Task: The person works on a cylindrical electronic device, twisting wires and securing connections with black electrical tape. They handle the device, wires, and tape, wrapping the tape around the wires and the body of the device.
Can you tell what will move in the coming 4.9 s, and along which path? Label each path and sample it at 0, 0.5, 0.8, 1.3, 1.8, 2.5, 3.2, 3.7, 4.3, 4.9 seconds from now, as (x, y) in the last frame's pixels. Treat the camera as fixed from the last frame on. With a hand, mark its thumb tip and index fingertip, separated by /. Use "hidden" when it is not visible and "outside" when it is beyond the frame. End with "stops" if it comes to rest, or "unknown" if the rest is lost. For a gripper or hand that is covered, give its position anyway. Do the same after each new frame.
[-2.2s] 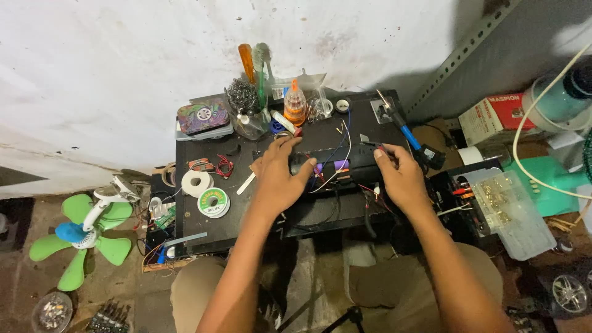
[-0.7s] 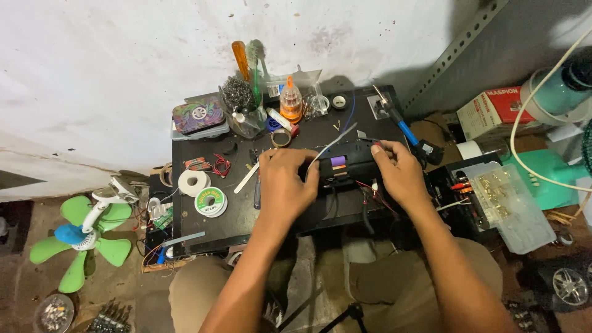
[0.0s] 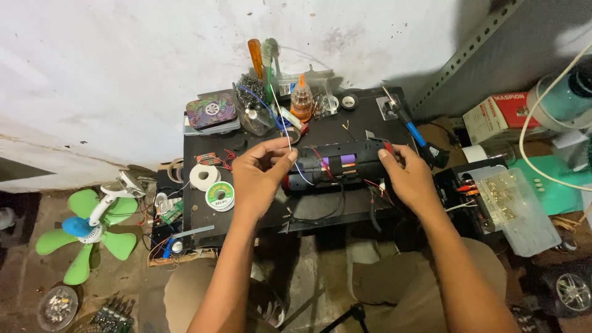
blue and white wire pair: (285, 132) (285, 131) (290, 129) (343, 158) (343, 158) (340, 140) (374, 151) (382, 147) (390, 147) (365, 142)
left hand: (294, 155)/(289, 141) (293, 152)/(287, 139) (299, 152)/(292, 138) (308, 164)/(302, 149) (332, 182)/(313, 158) (324, 170)/(321, 167) (339, 176)/(345, 171) (341, 176)/(344, 172) (343, 177)/(347, 171) (330, 178)/(334, 171)
right hand: (379, 150)/(386, 150) (380, 179)/(393, 175) (376, 196)/(377, 184) (372, 182)/(371, 182) (371, 181)/(371, 180) (374, 181)/(376, 180) (347, 170)/(345, 164) (374, 151)/(370, 155) (406, 136)/(403, 133) (376, 130)/(378, 134)

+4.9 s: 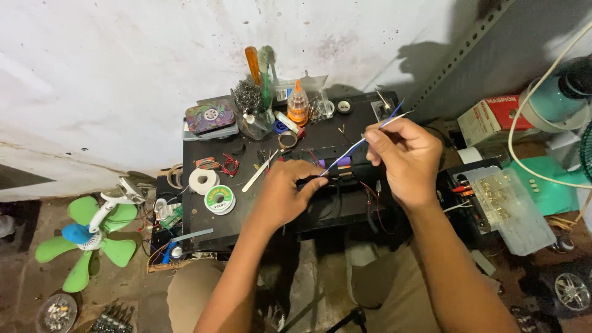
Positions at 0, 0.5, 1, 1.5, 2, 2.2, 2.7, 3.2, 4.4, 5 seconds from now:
blue and white wire pair: (359, 142) (344, 132) (335, 133) (327, 131) (313, 138) (311, 138) (321, 141) (331, 138) (345, 150) (362, 143)
left hand: (325, 178)/(329, 171) (321, 175)/(328, 171) (322, 175)/(327, 171) (320, 160)/(326, 155) (315, 144)/(318, 138) (316, 141)/(319, 134) (315, 174)/(318, 160) (320, 175)/(325, 171) (339, 161)/(344, 163) (345, 160)/(351, 160)
right hand: (369, 131)/(371, 135) (349, 115)/(351, 118) (333, 145)/(332, 140) (319, 182)/(316, 173) (310, 184)/(308, 181) (310, 182)/(309, 179) (315, 175)/(314, 175) (318, 165)/(318, 164) (351, 133)/(348, 139) (350, 137)/(349, 142)

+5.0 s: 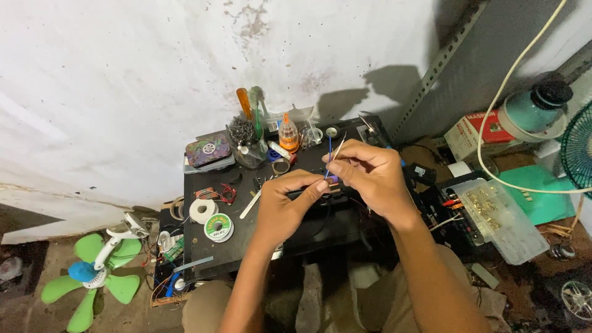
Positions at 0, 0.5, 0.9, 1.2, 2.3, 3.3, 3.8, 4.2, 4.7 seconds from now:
black cylindrical speaker with red ends: (337, 189) (337, 189) (321, 172) (322, 172) (324, 182) (319, 184) stops
blue and white wire pair: (329, 166) (329, 169) (330, 171) (332, 170) (300, 155) (285, 153) stops
left hand: (326, 182)/(332, 182) (327, 184)/(334, 184) (323, 192)/(326, 185) (319, 183)/(325, 180) (302, 171)/(310, 171) (293, 196)/(285, 186) (296, 212)/(287, 185) (290, 209)/(286, 180) (289, 220)/(284, 182)
right hand: (327, 161)/(327, 165) (324, 170)/(327, 179) (333, 165)/(337, 178) (335, 163)/(335, 173) (354, 190)/(349, 166) (355, 207)/(342, 164) (361, 208)/(345, 167) (364, 193)/(347, 166) (356, 178)/(352, 162)

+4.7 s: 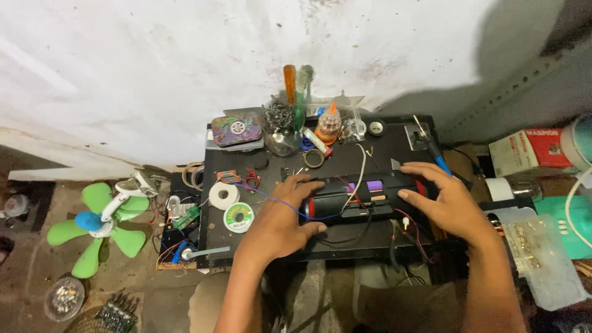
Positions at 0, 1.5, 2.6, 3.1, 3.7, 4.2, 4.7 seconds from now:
left hand: (322, 230)/(322, 186) (287, 178)/(286, 168) (293, 177)/(291, 169) (281, 171)/(280, 164) (274, 167)/(274, 161) stops
right hand: (403, 193)/(400, 172) (361, 141)/(362, 128) (380, 158)/(380, 135) (395, 163)/(396, 141) (373, 143)/(376, 142) (367, 132)/(369, 136) (355, 136)/(356, 125)

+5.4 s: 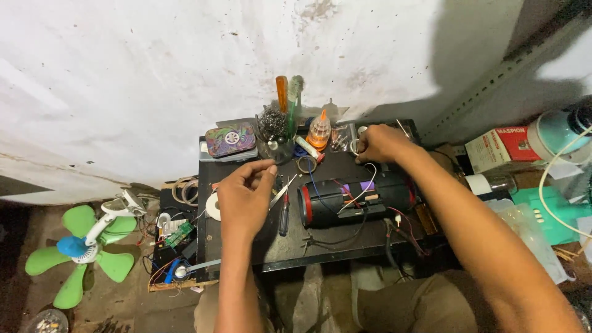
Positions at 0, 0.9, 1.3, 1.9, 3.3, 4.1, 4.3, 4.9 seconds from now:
black electrical tape roll: (359, 146) (381, 141) (380, 211) (385, 228) (388, 212) (395, 192) (399, 194) (446, 185)
left hand: (270, 172)/(271, 166) (304, 172)/(306, 167) (367, 210)/(372, 187) (390, 237)/(390, 228) (370, 218)/(374, 216) (397, 247)/(399, 246) (405, 255)/(404, 254) (375, 241)/(377, 240)
right hand: (357, 159)/(360, 155) (395, 142)/(387, 140) (404, 208)/(391, 209) (396, 227)/(393, 232) (407, 217)/(400, 226) (402, 209)/(398, 211) (402, 212)/(398, 216) (480, 187)/(463, 201)

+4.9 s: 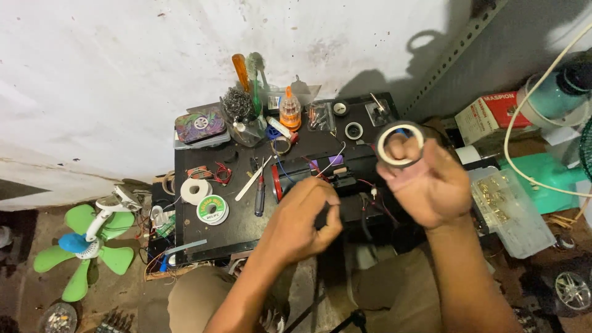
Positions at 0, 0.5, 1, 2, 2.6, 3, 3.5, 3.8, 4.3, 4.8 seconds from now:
black electrical tape roll: (401, 145) (383, 174) (353, 183) (353, 195) (361, 187) (347, 206) (360, 198) (376, 178) (357, 190) (353, 194)
left hand: (332, 207)/(333, 206) (327, 256)/(356, 264) (325, 218)/(342, 216) (324, 190)/(326, 191) (358, 224)/(351, 228) (337, 199)/(342, 192) (330, 212)/(313, 220) (337, 252)/(361, 255) (345, 203)/(336, 190) (339, 203)/(335, 193)
right hand: (429, 143)/(414, 159) (408, 170)/(380, 173) (368, 200)/(348, 194) (367, 207)/(356, 196) (367, 198)/(370, 188) (349, 220)/(343, 208) (373, 217)/(362, 206) (388, 198)/(381, 186) (367, 208)/(358, 198) (357, 214)/(350, 208)

